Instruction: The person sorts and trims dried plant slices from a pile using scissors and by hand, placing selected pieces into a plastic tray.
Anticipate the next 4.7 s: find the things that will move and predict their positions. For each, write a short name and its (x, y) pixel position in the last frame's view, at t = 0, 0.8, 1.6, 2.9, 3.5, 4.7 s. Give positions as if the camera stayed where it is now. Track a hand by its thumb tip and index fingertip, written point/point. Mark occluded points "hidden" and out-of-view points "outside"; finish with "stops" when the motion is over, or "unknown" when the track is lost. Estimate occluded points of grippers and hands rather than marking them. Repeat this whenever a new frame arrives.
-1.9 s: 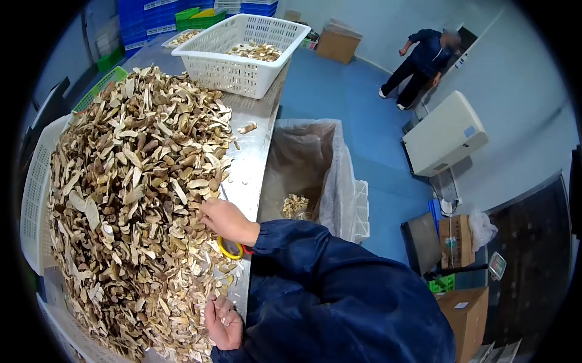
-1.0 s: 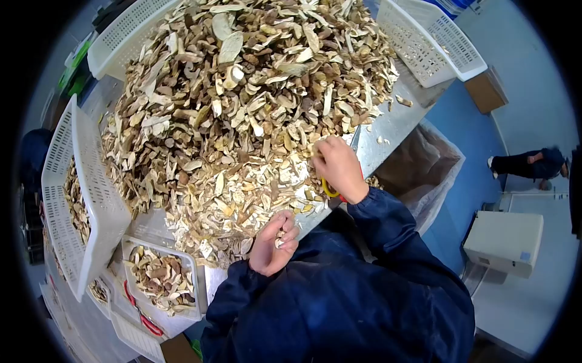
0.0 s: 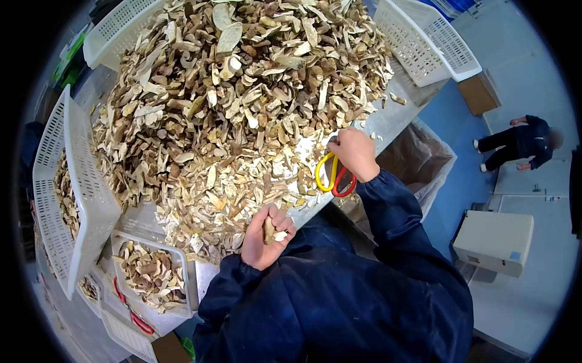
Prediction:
handful of dried slices: (274, 233) (271, 236) (275, 234) (250, 229) (241, 227) (253, 235)
left hand: (266, 206)/(270, 217) (267, 211)/(274, 217) (270, 209)/(283, 196) (249, 207)/(254, 200) (230, 203)/(234, 187) (245, 209)/(252, 209)
right hand: (334, 144)/(341, 142) (321, 154)/(326, 154) (278, 209)/(281, 198) (277, 176)/(279, 170) (321, 114)/(317, 115) (311, 136)/(303, 132)

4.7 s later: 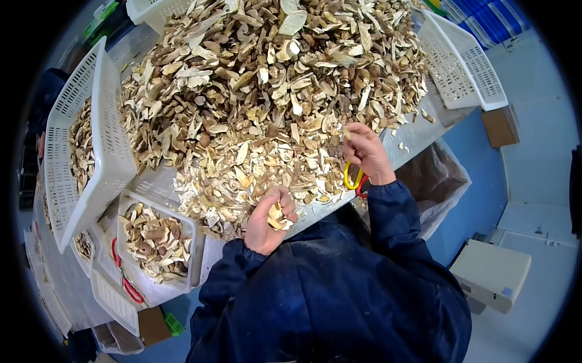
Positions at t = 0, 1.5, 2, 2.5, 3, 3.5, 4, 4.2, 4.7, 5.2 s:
handful of dried slices: (278, 217) (292, 215) (291, 211) (289, 214) (289, 219) (285, 218) stops
left hand: (275, 190)/(282, 191) (289, 189)/(307, 181) (280, 189)/(293, 186) (280, 191)/(291, 193) stops
right hand: (350, 133)/(343, 128) (321, 164)/(322, 161) (341, 169)/(346, 164) (357, 167)/(360, 163) (346, 144)/(347, 150) (339, 138)/(337, 141) (321, 143)/(321, 143) (342, 136)/(343, 134) (314, 161)/(319, 161) (343, 145)/(337, 149)

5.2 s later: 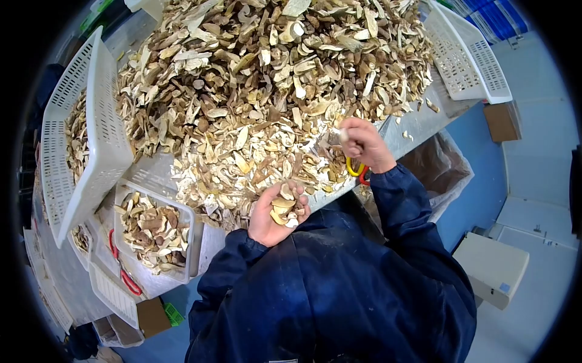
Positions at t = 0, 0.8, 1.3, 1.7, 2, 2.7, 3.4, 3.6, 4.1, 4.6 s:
handful of dried slices: (286, 207) (285, 208) (284, 208) (285, 211) (284, 211) (273, 210) hidden hidden hidden hidden
long tan dried slice: hidden hidden hidden hidden hidden hidden (298, 130) (259, 162) (184, 267) (190, 239)
left hand: (278, 184)/(291, 185) (277, 182)/(288, 186) (275, 184)/(287, 188) (279, 186)/(291, 189) (277, 186)/(289, 189) (260, 184)/(281, 183) (138, 241)/(120, 235) (158, 234)/(137, 225) (165, 266)/(163, 249) (196, 249)/(197, 226)
right hand: (347, 131)/(342, 135) (331, 130)/(329, 135) (316, 131)/(315, 131) (306, 138)/(304, 133) (336, 114)/(333, 117) (330, 110)/(331, 94) (306, 121)/(290, 129) (262, 149)/(251, 159) (152, 228)/(153, 227) (189, 219)/(183, 210)

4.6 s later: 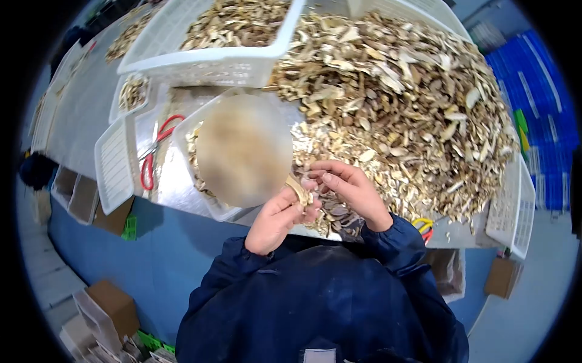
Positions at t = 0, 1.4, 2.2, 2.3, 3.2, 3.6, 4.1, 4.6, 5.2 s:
narrow pale dried slice: hidden (411, 180) (378, 202) (377, 203) (357, 213) (353, 214) (355, 215) (357, 218) (360, 221)
left hand: (301, 204)/(313, 187) (348, 191)/(353, 194) (372, 201)/(379, 196) (371, 198)/(377, 196) (362, 191)/(374, 192) (360, 194)/(366, 197) (362, 197)/(369, 200) (364, 199)/(369, 206) (369, 201)/(378, 203)
right hand: (323, 178)/(312, 167) (415, 186)/(418, 178) (386, 209)/(389, 209) (384, 211)/(385, 211) (409, 184)/(412, 178) (418, 175)/(417, 174) (415, 174)/(413, 173) (420, 181)/(423, 184) (406, 194)/(406, 192)

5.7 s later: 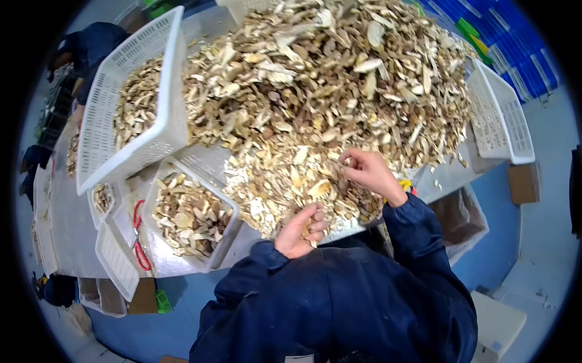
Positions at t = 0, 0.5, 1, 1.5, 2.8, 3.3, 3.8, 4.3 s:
left hand: (314, 205)/(319, 206) (305, 202)/(318, 198) (303, 178)/(309, 168) (280, 181)/(286, 178) (156, 247)/(149, 239) (147, 219)/(149, 215) (150, 218)/(148, 209) (162, 231)/(150, 230)
right hand: (347, 168)/(346, 159) (331, 144)/(334, 141) (330, 178)/(317, 161) (300, 179)/(284, 163) (209, 195)/(210, 186) (243, 194)/(240, 189) (249, 196)/(244, 190) (246, 207)/(241, 199)

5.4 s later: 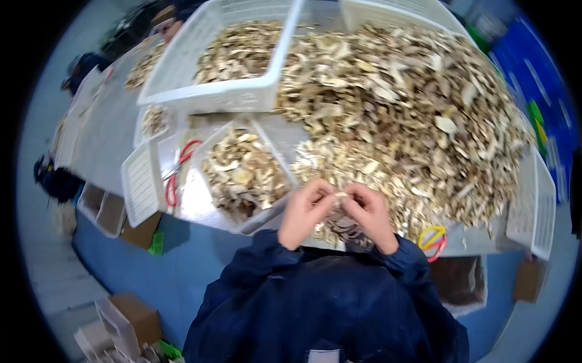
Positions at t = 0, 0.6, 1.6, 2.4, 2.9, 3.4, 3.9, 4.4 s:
curved white dried slice: hidden hidden hidden hidden hidden (241, 170) (331, 197) (260, 179)
left hand: (335, 197)/(333, 196) (289, 192)/(292, 189) (258, 176)/(262, 172) (327, 203)/(328, 204) (198, 161)/(196, 156) (244, 171)/(244, 170) (336, 209)/(339, 197) (274, 186)/(273, 184)
right hand: (343, 201)/(343, 198) (347, 192)/(345, 198) (334, 197)/(325, 194) (343, 203)/(339, 200) (367, 184)/(360, 176) (340, 192)/(328, 191) (342, 197)/(340, 196) (344, 197)/(340, 196)

